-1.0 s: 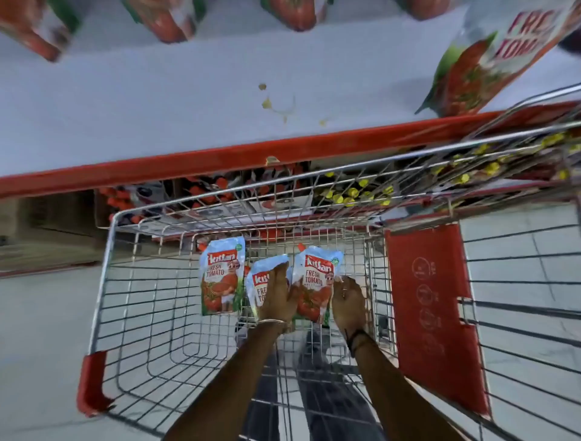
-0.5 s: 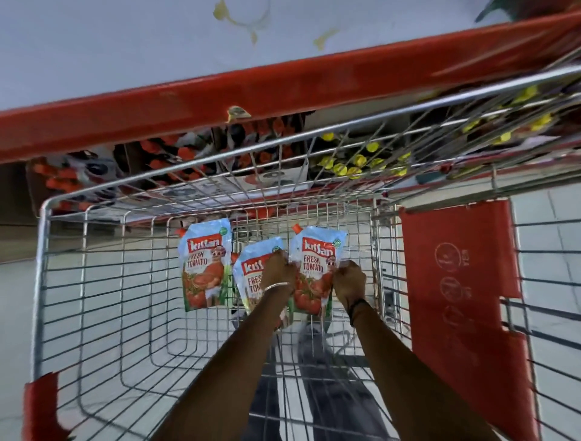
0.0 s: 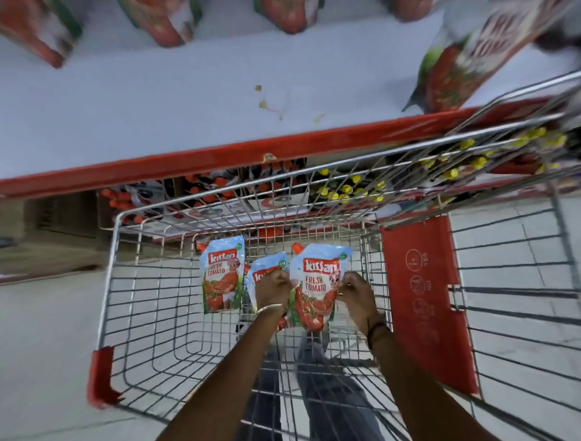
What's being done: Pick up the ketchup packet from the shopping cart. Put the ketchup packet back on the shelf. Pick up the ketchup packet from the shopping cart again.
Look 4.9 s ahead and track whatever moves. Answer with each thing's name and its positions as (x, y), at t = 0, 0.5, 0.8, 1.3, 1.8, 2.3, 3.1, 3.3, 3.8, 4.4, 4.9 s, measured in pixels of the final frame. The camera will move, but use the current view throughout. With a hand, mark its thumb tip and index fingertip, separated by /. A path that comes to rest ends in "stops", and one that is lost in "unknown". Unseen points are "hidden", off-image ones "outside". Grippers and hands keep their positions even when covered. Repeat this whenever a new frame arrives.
Kissan ketchup pouch: (318, 286) (325, 228) (329, 103) (319, 67) (328, 82) stops
Kissan ketchup pouch: (261, 282) (261, 282) (261, 282) (261, 282) (261, 282) (261, 282) (274, 294) (276, 292) (235, 264) (115, 51) (161, 80)
left hand: (296, 281)/(294, 284) (272, 238)/(273, 246) (248, 115)/(233, 104) (264, 65)/(248, 51) (245, 78)/(226, 46) (252, 289)/(245, 284) (268, 304)/(260, 304) (267, 302)/(258, 299) (207, 290)/(194, 279) (61, 99)/outside (113, 106)/(87, 87)
right hand: (346, 288)/(343, 290) (371, 226)/(357, 226) (412, 77)/(399, 92) (387, 48)/(369, 52) (376, 85)/(384, 61) (289, 288)/(293, 279) (283, 299)/(289, 299) (284, 302)/(293, 298) (246, 285)/(255, 276) (132, 77)/(152, 57) (181, 99)/(195, 82)

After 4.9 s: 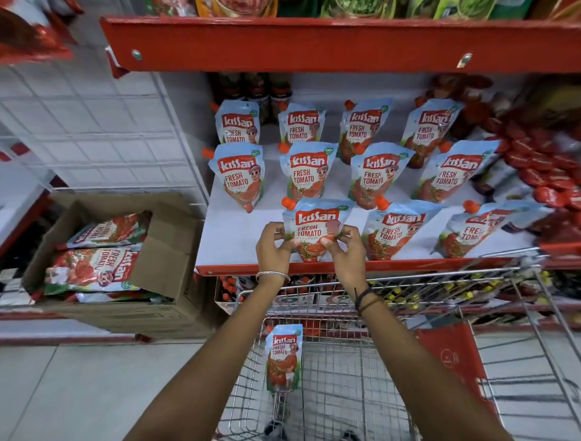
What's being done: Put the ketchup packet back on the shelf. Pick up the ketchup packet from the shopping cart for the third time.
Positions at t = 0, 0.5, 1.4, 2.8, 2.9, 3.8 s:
Kissan ketchup pouch: (284, 357) (284, 357) (285, 354) (249, 261) (244, 244) (242, 232)
left hand: (295, 239)/(287, 231) (281, 265)/(274, 253) (275, 355)/(268, 361) (229, 276)/(221, 266) (223, 257)/(215, 247) (222, 245)/(215, 233)
right hand: (325, 239)/(334, 234) (319, 274)/(336, 257) (287, 358)/(291, 357) (260, 269)/(270, 255) (256, 251)/(266, 240) (250, 242)/(259, 232)

